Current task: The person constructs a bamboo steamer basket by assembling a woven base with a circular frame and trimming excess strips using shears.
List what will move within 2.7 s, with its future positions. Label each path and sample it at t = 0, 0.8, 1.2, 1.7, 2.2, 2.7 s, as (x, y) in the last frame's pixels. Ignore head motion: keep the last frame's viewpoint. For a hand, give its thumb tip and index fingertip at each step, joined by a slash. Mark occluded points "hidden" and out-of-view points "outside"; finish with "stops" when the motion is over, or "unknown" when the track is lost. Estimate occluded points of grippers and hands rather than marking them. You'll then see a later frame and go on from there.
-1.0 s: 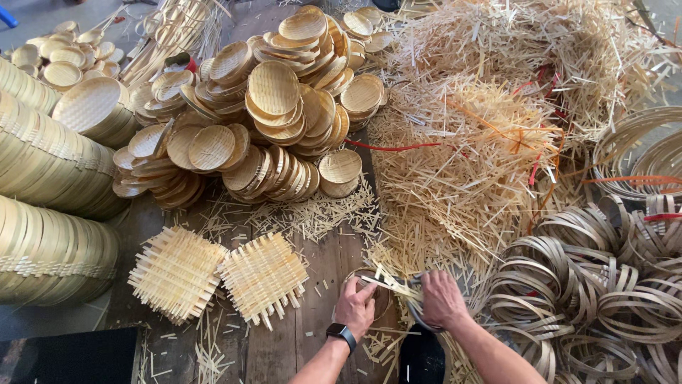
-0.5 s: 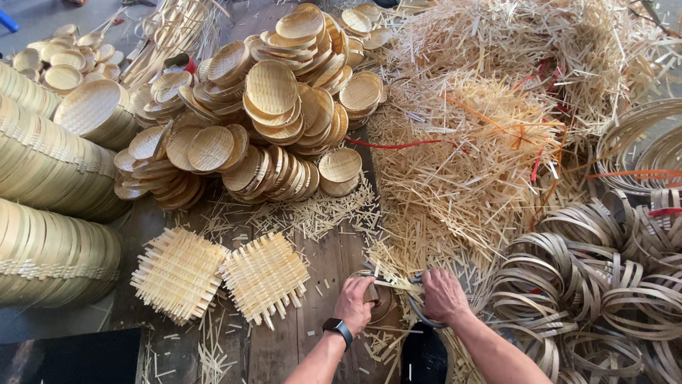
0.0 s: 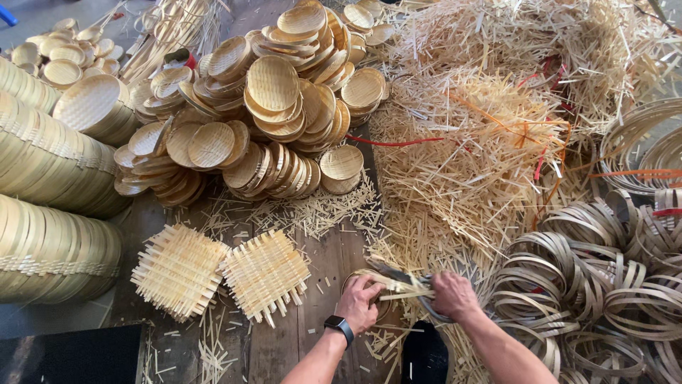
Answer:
black metal shears: (420, 288) (445, 274) stops
round wooden mold with block handle: (379, 306) (379, 306) (379, 306) (367, 300) (367, 299) (363, 307)
left hand: (371, 305)/(384, 287) (368, 279)/(368, 281) (363, 281)/(363, 283) (349, 306)/(355, 304) (352, 306)/(354, 306) (355, 278)/(359, 276)
right hand: (434, 292)/(439, 281) (390, 292)/(392, 294) (388, 292)/(389, 297) (386, 302)/(388, 304) (387, 298)/(388, 309) (368, 304)/(377, 307)

